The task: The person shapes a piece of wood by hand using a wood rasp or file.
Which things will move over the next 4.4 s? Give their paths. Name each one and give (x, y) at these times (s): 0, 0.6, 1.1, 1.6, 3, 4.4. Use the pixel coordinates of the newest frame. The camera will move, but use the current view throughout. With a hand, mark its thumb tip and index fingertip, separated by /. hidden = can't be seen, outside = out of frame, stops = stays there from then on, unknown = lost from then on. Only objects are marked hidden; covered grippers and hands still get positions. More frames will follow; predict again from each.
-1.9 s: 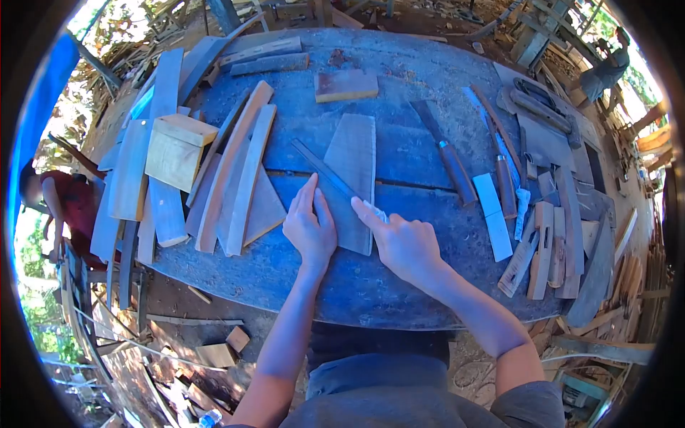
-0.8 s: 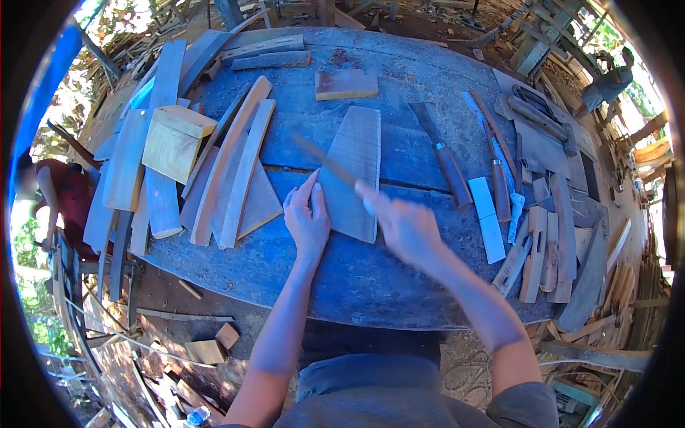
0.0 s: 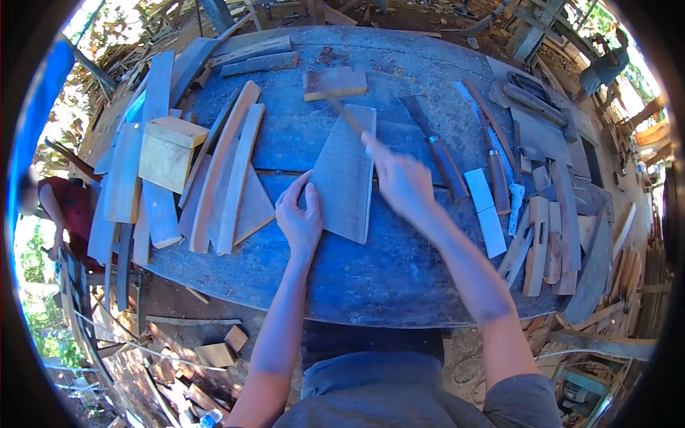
tapered wooden workpiece: (345, 173) (345, 171) (347, 172) (347, 170) (349, 167) (344, 146)
metal rasp with blue handle: (353, 123) (337, 163) (342, 155) (341, 155) (397, 115) (461, 124)
left hand: (310, 183)/(310, 171) (309, 183)/(310, 173) (307, 183)/(308, 174) (309, 182)/(309, 176) (314, 181)/(308, 173) (346, 193)/(293, 153)
right hand: (380, 163)/(367, 139) (381, 202)/(365, 176) (384, 195)/(367, 169) (378, 187)/(361, 161) (404, 126)/(400, 110) (457, 163)/(456, 141)

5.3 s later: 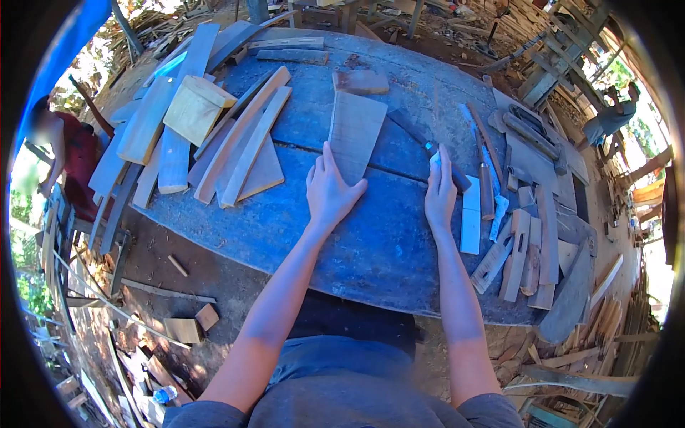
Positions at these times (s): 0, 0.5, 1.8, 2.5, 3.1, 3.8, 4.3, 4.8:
metal rasp with blue handle: (437, 137) (353, 148) (356, 144) (375, 108) (381, 99) (353, 143) (362, 137) (355, 135)
right hand: (434, 164)/(443, 144) (381, 194)/(376, 170) (383, 187)/(379, 162) (387, 156)/(384, 130) (393, 149)/(391, 122) (386, 184)/(378, 156) (387, 181)/(381, 156) (380, 180)/(371, 153)

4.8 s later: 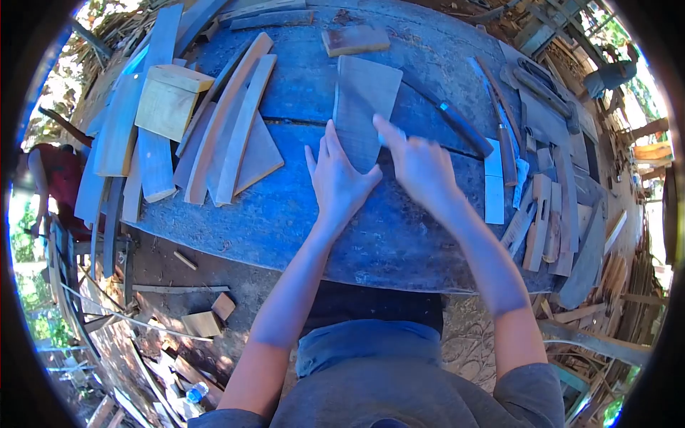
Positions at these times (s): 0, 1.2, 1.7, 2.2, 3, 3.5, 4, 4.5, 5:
metal rasp with blue handle: (362, 102) (349, 64) (345, 61) (347, 74) (356, 54) (362, 61) (374, 66) (372, 83) (382, 84)
right hand: (397, 152)/(382, 121) (377, 108)/(366, 86) (371, 99)/(360, 78) (372, 106)/(362, 86) (381, 92)/(373, 75) (388, 102)/(379, 81) (400, 113)/(391, 89) (404, 127)/(393, 104) (416, 131)/(405, 104)

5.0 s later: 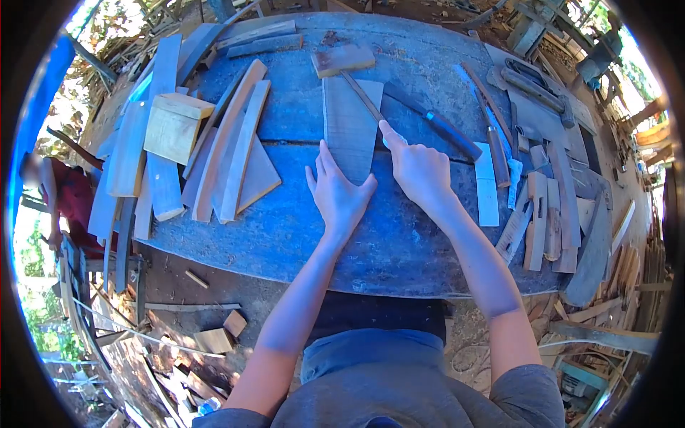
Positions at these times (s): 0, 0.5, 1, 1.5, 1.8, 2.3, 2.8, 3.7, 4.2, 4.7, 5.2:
metal rasp with blue handle: (366, 101) (358, 107) (347, 143) (346, 147) (364, 83) (371, 81) (371, 81) (370, 87) (356, 90) (365, 90) (394, 81)
right hand: (401, 142)/(389, 118) (396, 154)/(382, 127) (392, 186)/(377, 161) (388, 183)/(374, 160) (391, 127)/(381, 103) (394, 124)/(387, 101) (394, 126)/(385, 102) (397, 133)/(385, 108) (395, 139)/(381, 111) (396, 138)/(382, 111) (406, 113)/(395, 94)

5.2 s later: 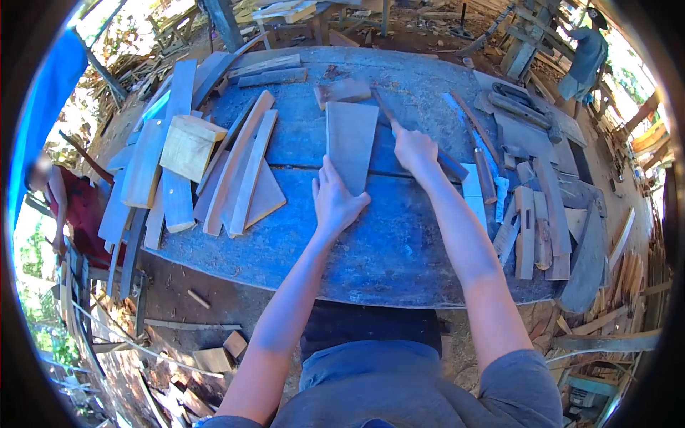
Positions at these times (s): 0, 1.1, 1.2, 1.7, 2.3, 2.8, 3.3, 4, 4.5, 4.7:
tapered wooden workpiece: (351, 143) (369, 159) (369, 161) (365, 159) (356, 151) (360, 154) (351, 142) (365, 135) (367, 136) (362, 138)
metal rasp with blue handle: (386, 111) (350, 122) (354, 121) (338, 127) (324, 186) (335, 175) (344, 141) (349, 142) (354, 138) (368, 92)
left hand: (363, 196)/(322, 158) (361, 209)/(350, 175) (364, 212)/(352, 176) (366, 222)/(341, 179) (354, 210)/(337, 182) (355, 207)/(336, 177) (355, 192)/(334, 175) (361, 182)/(341, 152) stops
right hand: (397, 140)/(388, 123) (379, 173)/(372, 146) (379, 172)/(373, 145) (369, 187)/(360, 158) (365, 223)/(345, 199) (371, 224)/(355, 197) (372, 185)/(364, 158) (379, 197)/(373, 170) (379, 185)/(374, 158) (382, 147)/(379, 120)

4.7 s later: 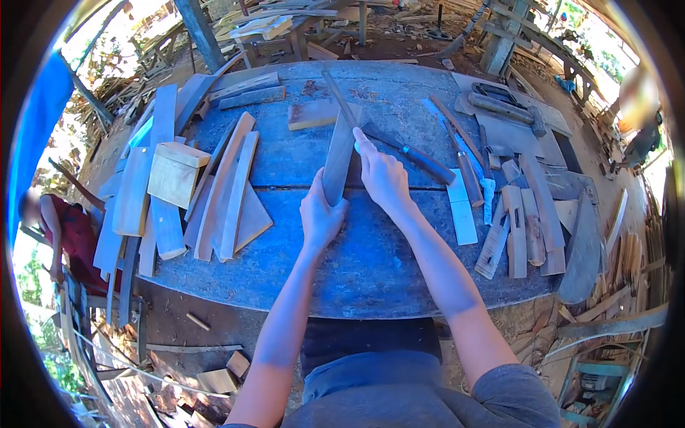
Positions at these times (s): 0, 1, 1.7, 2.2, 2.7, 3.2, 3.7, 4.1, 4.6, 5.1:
tapered wooden workpiece: (341, 154) (338, 153) (342, 142) (340, 147) (352, 164) (342, 182) (345, 189) (342, 184) (333, 175) (341, 172)
metal rasp with blue handle: (345, 107) (344, 97) (322, 148) (340, 99) (398, 96) (379, 132) (393, 166) (389, 162) (318, 164) (334, 161)
left hand: (342, 200)/(321, 168) (343, 199)/(322, 168) (342, 186)/(323, 161) (339, 191)/(322, 160) (323, 211)/(324, 172) (296, 205)/(312, 174) (315, 145)/(324, 116) (352, 239)/(321, 192) (334, 223)/(314, 182) (344, 217)/(324, 176)
right hand: (363, 161)/(358, 134) (362, 145)/(357, 122) (357, 186)/(347, 163) (360, 146)/(353, 124) (392, 117)/(405, 104) (374, 194)/(392, 145) (362, 216)/(395, 186) (356, 222)/(390, 192) (352, 225)/(349, 196) (370, 205)/(363, 179)

